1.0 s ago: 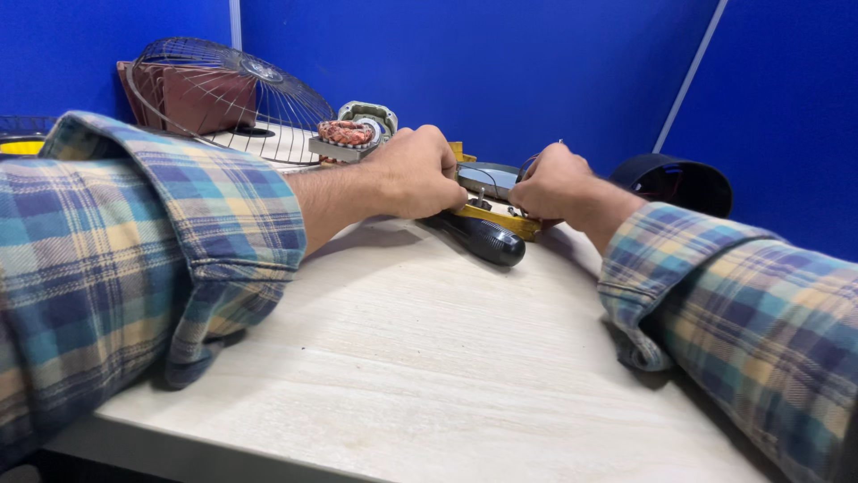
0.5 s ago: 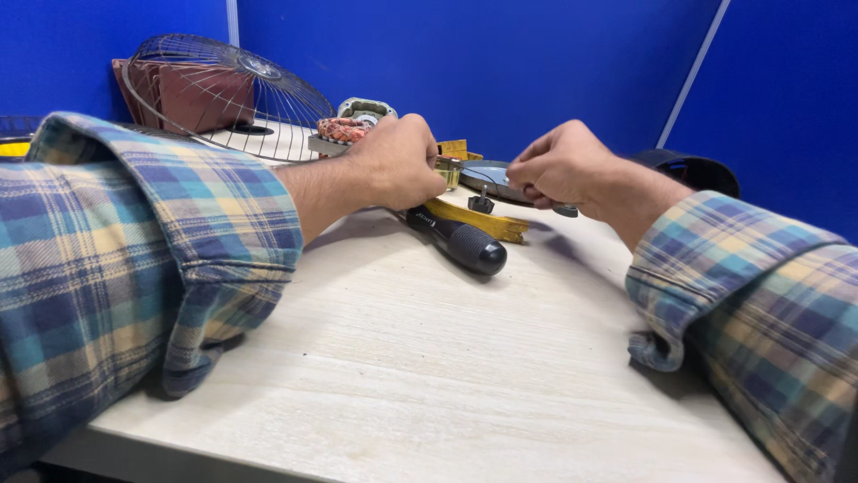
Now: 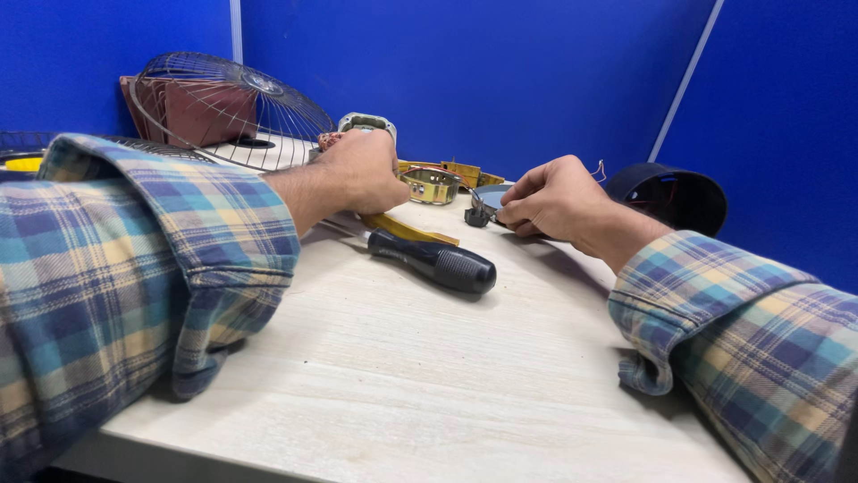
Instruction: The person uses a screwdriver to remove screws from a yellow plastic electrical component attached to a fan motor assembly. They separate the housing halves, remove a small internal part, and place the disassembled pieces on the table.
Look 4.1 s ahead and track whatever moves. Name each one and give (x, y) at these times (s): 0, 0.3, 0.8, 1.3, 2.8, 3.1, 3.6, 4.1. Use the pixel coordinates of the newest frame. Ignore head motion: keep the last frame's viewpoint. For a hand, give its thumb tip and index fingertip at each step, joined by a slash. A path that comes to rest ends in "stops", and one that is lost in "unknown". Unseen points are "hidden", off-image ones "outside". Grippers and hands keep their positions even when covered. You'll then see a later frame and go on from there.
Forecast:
black-handled screwdriver: (429, 260) (402, 284) (402, 312) (395, 307) stops
curved yellow plastic housing piece: (399, 229) (406, 234) (419, 235) stops
left hand: (392, 194)/(386, 185) (411, 197)/(406, 191) (467, 224)/(471, 219) (458, 211)/(489, 197) (463, 211)/(470, 207) (458, 211)/(466, 201) (459, 206)/(459, 203) (443, 183)/(442, 183)
right hand: (503, 218)/(504, 211) (500, 224)/(500, 215) (506, 225)/(506, 217) (509, 217)/(510, 211) (541, 227)/(530, 215) (536, 210)/(521, 199) (497, 219)/(476, 214) (487, 217)/(478, 209)

